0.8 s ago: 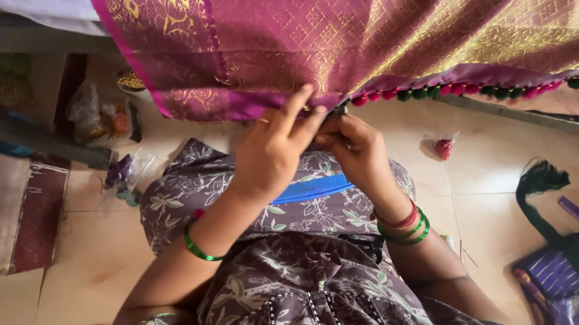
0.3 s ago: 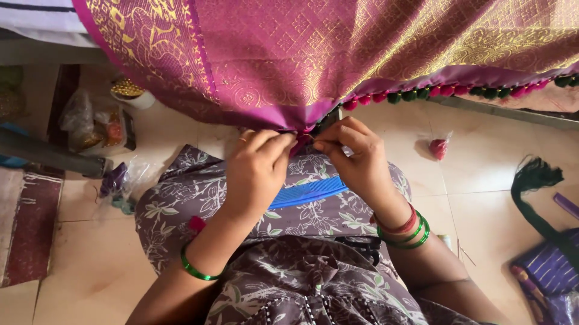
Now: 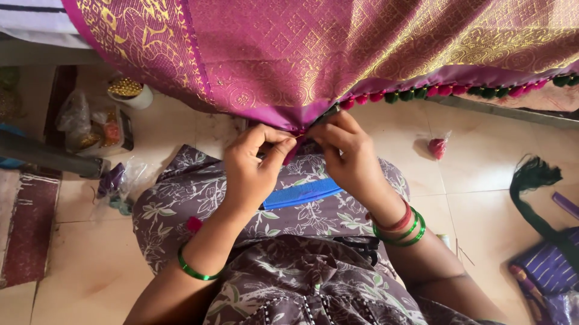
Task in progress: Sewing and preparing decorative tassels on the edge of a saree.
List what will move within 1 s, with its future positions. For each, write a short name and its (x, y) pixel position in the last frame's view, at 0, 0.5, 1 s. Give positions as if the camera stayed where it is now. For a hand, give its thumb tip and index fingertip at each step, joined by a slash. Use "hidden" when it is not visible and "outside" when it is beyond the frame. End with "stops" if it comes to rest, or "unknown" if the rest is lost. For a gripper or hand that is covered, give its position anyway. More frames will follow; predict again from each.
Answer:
magenta thread tassel: (294, 147) (301, 137) (304, 132)
left hand: (290, 138)/(284, 138) (295, 131)/(295, 131) (303, 137)/(301, 132)
right hand: (330, 146)/(312, 134) (332, 147)/(317, 134) (321, 130)/(318, 122)

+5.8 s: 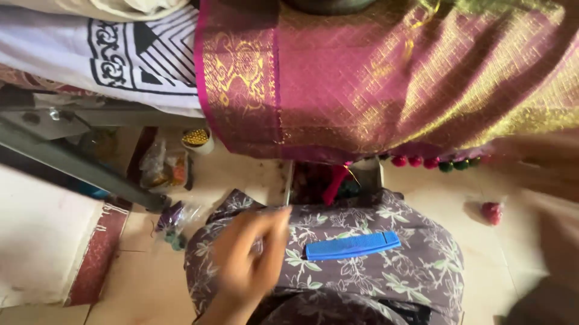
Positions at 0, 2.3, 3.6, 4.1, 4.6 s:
pink and gold silk saree: (362, 86) (343, 81) (348, 82) stops
magenta thread tassel: (336, 183) (327, 161) (321, 158) stops
black-handled scissors: hidden (425, 273) (398, 257) (395, 256) (382, 250)
left hand: (277, 235)/(279, 224) (322, 164)/(319, 168) unknown
right hand: (472, 196)/(456, 150) (446, 314)/(444, 286) (401, 282)/(410, 277) (396, 283)/(405, 280) (387, 278)/(391, 271)

